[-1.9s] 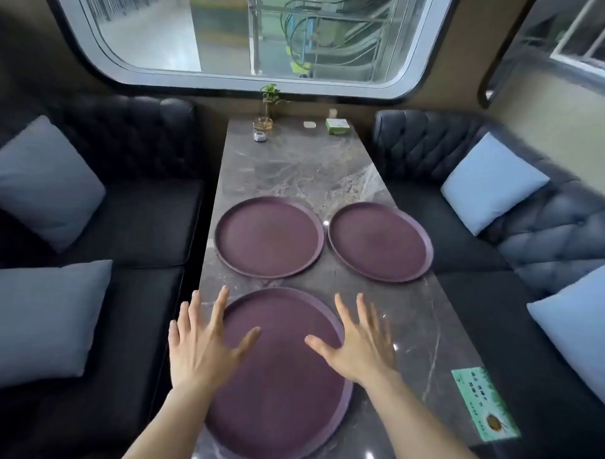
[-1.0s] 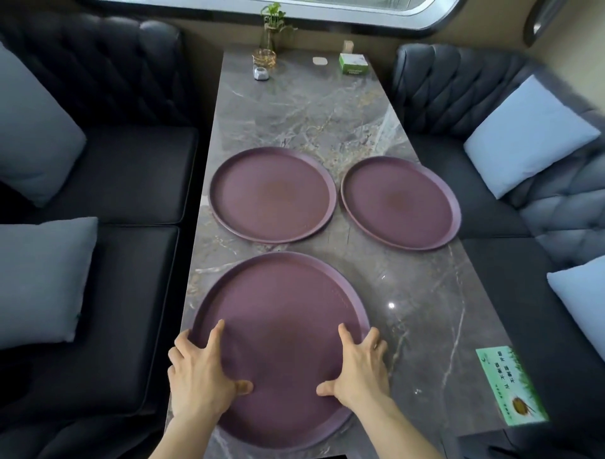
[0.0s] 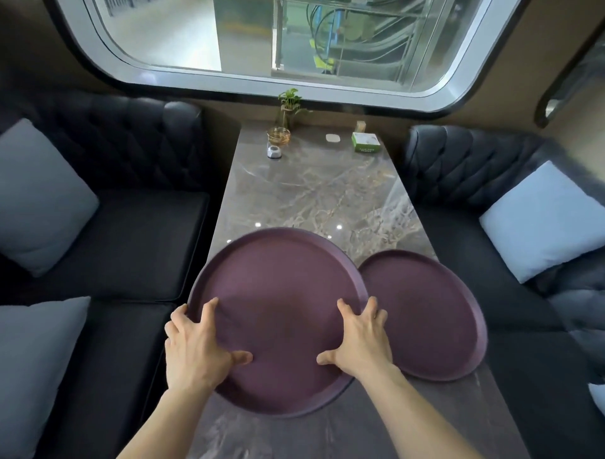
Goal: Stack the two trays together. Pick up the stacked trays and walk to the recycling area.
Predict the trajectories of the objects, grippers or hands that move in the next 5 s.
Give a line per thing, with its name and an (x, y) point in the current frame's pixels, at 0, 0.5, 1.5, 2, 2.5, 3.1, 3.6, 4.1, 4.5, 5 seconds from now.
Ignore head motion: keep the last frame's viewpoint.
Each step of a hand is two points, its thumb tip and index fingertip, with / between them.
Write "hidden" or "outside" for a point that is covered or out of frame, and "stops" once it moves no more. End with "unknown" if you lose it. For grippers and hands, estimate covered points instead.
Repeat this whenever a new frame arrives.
round purple tray: (278, 321) (279, 296) (276, 296) (266, 308) (378, 308) (434, 316) (428, 309) (419, 302) (412, 302) (411, 304)
left hand: (258, 355)/(216, 295) (264, 324)/(231, 286) (260, 322)/(219, 274) (249, 338)/(214, 285) (357, 333)/(321, 272) (418, 333)/(385, 287) (405, 326)/(371, 280) (370, 293)/(345, 273) (354, 285)/(340, 275) (355, 295)/(343, 280)
right hand: (314, 358)/(340, 295) (308, 324)/(326, 278) (305, 316)/(329, 268) (301, 332)/(329, 286) (406, 339)/(436, 295) (458, 343)/(475, 313) (453, 326)/(472, 298) (463, 297)/(484, 290) (470, 303)/(471, 297) (445, 304)/(480, 295)

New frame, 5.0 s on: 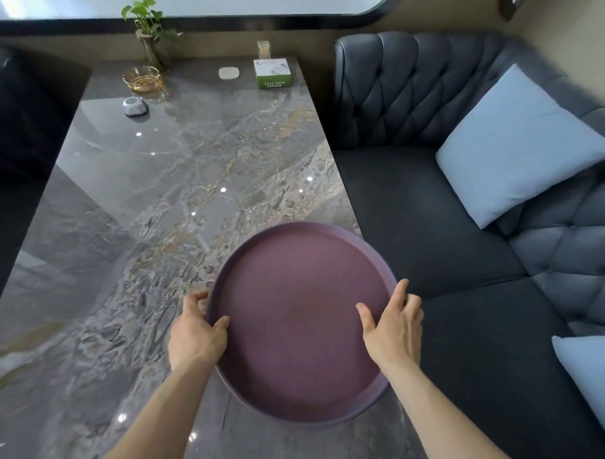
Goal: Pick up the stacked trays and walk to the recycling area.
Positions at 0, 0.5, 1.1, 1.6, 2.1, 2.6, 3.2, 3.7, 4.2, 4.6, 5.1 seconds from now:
round purple tray: (302, 322) (267, 396) outside outside outside hidden hidden hidden hidden hidden hidden
left hand: (226, 318)/(208, 297) (196, 389)/(156, 361) outside outside outside unknown
right hand: (360, 304)/(409, 282) (320, 375)/(379, 338) outside/(347, 395) (302, 453)/(358, 414) outside/(371, 363) unknown

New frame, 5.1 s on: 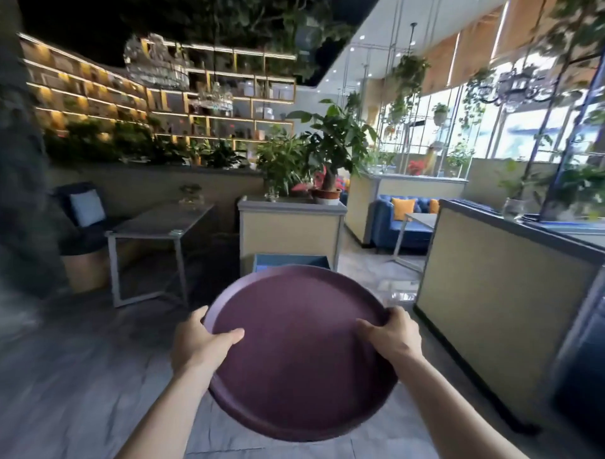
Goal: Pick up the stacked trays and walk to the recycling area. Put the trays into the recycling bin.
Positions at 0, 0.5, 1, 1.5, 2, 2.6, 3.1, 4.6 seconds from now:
round purple tray: (300, 352) (347, 345) (342, 319) (316, 272) (303, 257) (300, 256) (295, 265) (293, 276)
left hand: (246, 329)/(210, 307) (300, 322)/(266, 302) (306, 302)/(275, 287) (294, 262)/(267, 254) (286, 249)/(263, 243) (287, 253)/(267, 250) (282, 262)/(264, 259) (283, 278)/(267, 273)
right hand: (356, 320)/(379, 320) (394, 318)/(419, 317) (376, 302)/(398, 301) (339, 260)/(358, 260) (319, 247)/(336, 246) (312, 251)/(327, 249) (306, 262)/(320, 260) (307, 274)/(319, 270)

